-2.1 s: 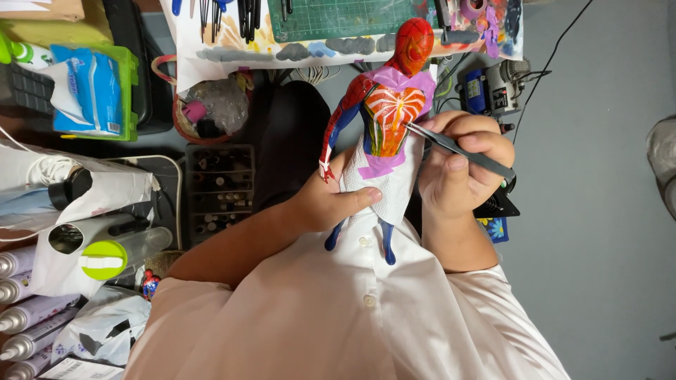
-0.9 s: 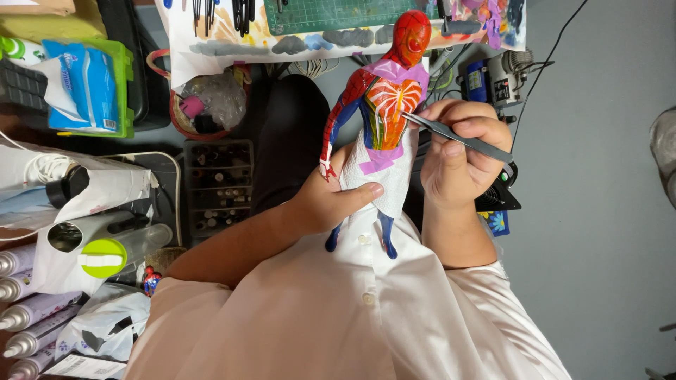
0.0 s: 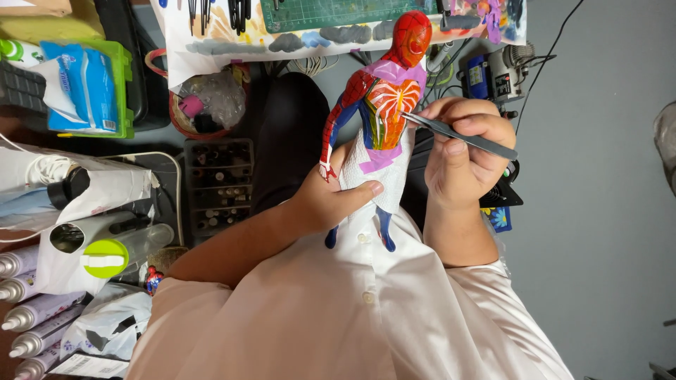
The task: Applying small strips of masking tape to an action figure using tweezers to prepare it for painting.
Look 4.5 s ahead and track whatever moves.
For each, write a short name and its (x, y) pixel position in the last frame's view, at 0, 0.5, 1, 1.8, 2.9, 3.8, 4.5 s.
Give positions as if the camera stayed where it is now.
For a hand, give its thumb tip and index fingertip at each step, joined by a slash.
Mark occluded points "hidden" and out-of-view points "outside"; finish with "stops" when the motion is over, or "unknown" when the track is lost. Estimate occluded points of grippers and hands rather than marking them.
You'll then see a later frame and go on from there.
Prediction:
Spider-Man action figure partly masked with tape and paper towel: (383, 137) (384, 138) (384, 138) (381, 137) (382, 147) (385, 151) (390, 163)
black metal tweezers: (461, 135) (462, 130) (462, 130) (456, 139) (452, 160) (467, 157) (483, 166)
left hand: (394, 184)/(378, 136) (394, 187)/(380, 140) (394, 187)/(382, 141) (377, 186)/(374, 140) (375, 195)/(377, 149) (377, 198)/(379, 152) (389, 207)/(388, 160)
right hand: (457, 140)/(466, 130) (460, 134)/(469, 124) (459, 134)/(466, 124) (453, 146)/(465, 133) (444, 166)/(456, 155) (463, 162)/(476, 152) (479, 172)/(497, 161)

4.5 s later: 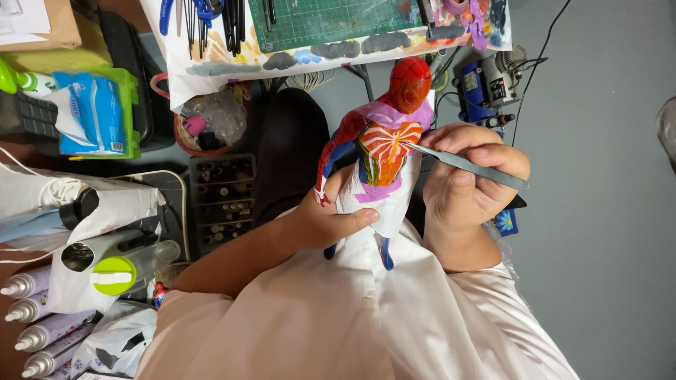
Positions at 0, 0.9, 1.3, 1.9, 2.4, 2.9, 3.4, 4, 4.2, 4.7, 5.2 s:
right hand: (463, 172)/(480, 161) (452, 178)/(468, 168) (460, 178)/(473, 167) (463, 171)/(474, 162) (464, 173)/(474, 161) (461, 178)/(473, 168) (456, 172)/(466, 162) (451, 170)/(464, 158) (455, 167)/(465, 158) (450, 167)/(461, 158) (448, 163)/(457, 154)

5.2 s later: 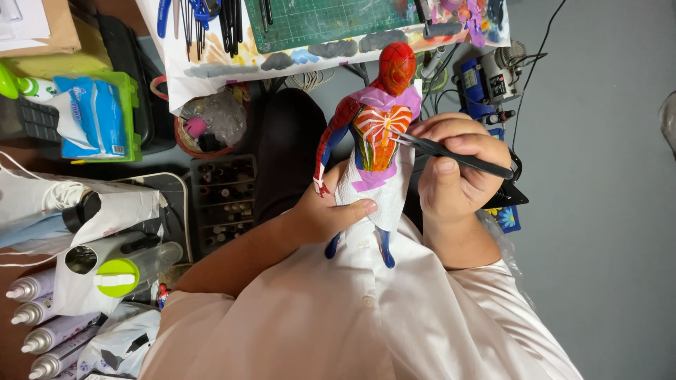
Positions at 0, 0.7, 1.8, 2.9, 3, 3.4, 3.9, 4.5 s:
Spider-Man action figure partly masked with tape and paper towel: (375, 158) (373, 156) (387, 161) (385, 161) (385, 161) (386, 166) (391, 178) (392, 194)
black metal tweezers: (452, 155) (462, 104) (465, 71) (464, 71) (464, 73) (467, 77) (491, 106) (505, 156)
left hand: (377, 203)/(373, 157) (371, 202)/(375, 167) (379, 204)/(379, 160) (377, 206)/(382, 160) (377, 208)/(381, 161) (377, 210)/(383, 161) (378, 220)/(382, 170) (380, 231)/(392, 178)
right hand: (444, 159)/(453, 150) (475, 99)/(457, 95) (465, 63)/(459, 74) (468, 62)/(459, 75) (466, 63)/(456, 78) (470, 69)/(456, 81) (498, 103)/(477, 102) (510, 159)/(485, 150)

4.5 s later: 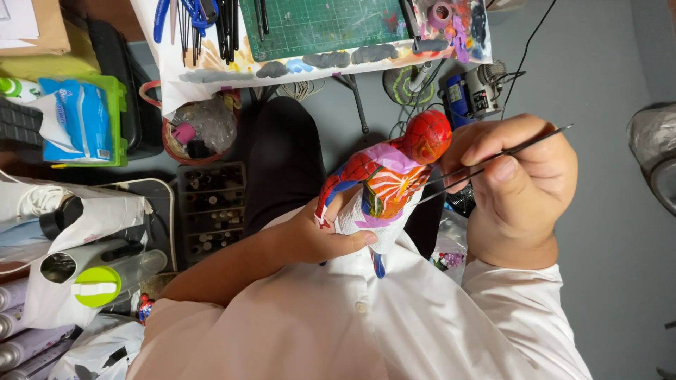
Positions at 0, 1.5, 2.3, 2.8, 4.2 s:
Spider-Man action figure partly masked with tape and paper towel: (386, 201) (374, 154) (372, 154) (372, 154) (373, 160)
black metal tweezers: (494, 161) (455, 133) (441, 147) (439, 148) (459, 146)
left hand: (374, 236)/(385, 185) (370, 202)/(366, 158) (370, 200)/(366, 157) (369, 201)/(366, 158) (368, 206)/(368, 163)
right hand: (500, 164)/(476, 157) (479, 133)/(454, 130) (454, 142)/(435, 143) (451, 143)/(433, 143) (478, 154)/(466, 137)

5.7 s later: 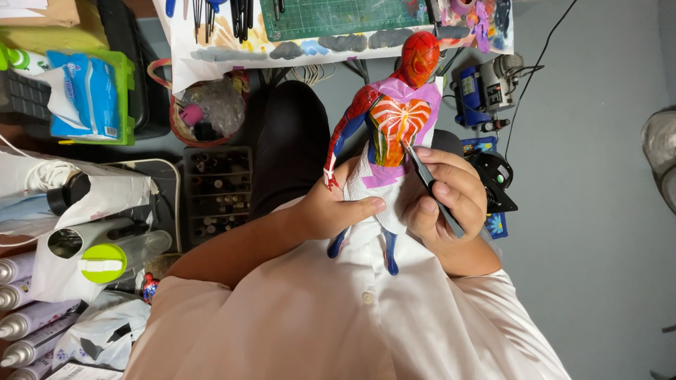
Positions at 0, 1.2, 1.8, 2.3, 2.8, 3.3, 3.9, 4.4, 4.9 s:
Spider-Man action figure partly masked with tape and paper towel: (389, 153) (390, 157) (390, 157) (391, 158) (391, 158) (390, 154) (388, 134) (414, 152) (406, 149)
black metal tweezers: (433, 188) (430, 190) (432, 192) (432, 192) (434, 192) (448, 184) (509, 90) (500, 93) (484, 86)
left hand: (386, 200)/(386, 152) (386, 201)/(388, 153) (385, 203)/(387, 157) (385, 203)/(389, 157) (385, 202)/(389, 155) (384, 203)/(388, 158) (385, 183)/(386, 142) (376, 217)/(398, 148) (406, 135)/(405, 79)
right hand: (428, 203)/(438, 187) (424, 203)/(435, 190) (428, 207)/(437, 192) (427, 205)/(437, 192) (431, 208)/(440, 193) (457, 208)/(466, 182) (509, 103)/(512, 76) (503, 108)/(498, 82) (487, 103)/(490, 69)

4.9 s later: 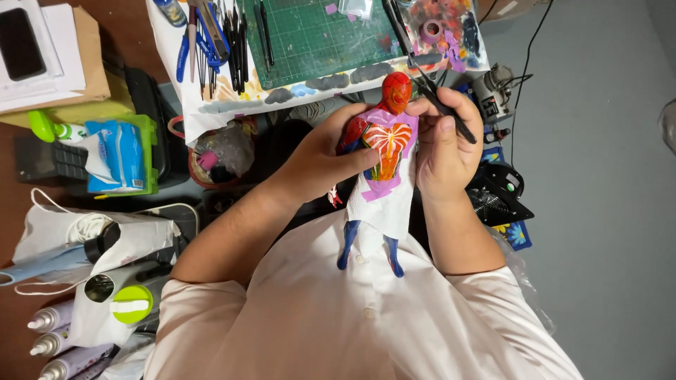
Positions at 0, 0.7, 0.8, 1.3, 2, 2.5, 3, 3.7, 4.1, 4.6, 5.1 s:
Spider-Man action figure partly masked with tape and paper towel: (383, 169) (383, 173) (383, 175) (381, 174) (370, 172) stops
black metal tweezers: (444, 106) (482, 142) (472, 157) (456, 160) (445, 160) stops
left hand: (379, 157)/(376, 108) (379, 158)/(376, 117) (380, 157)/(376, 118) (376, 164)/(377, 115) (373, 164)/(370, 118) (378, 165)/(365, 128) (379, 165)/(364, 127) (380, 168)/(364, 132) stops
right hand: (449, 120)/(446, 91) (491, 149)/(491, 135) (483, 167)/(480, 149) (447, 166)/(463, 154) (440, 164)/(456, 157) (433, 163)/(448, 153) stops

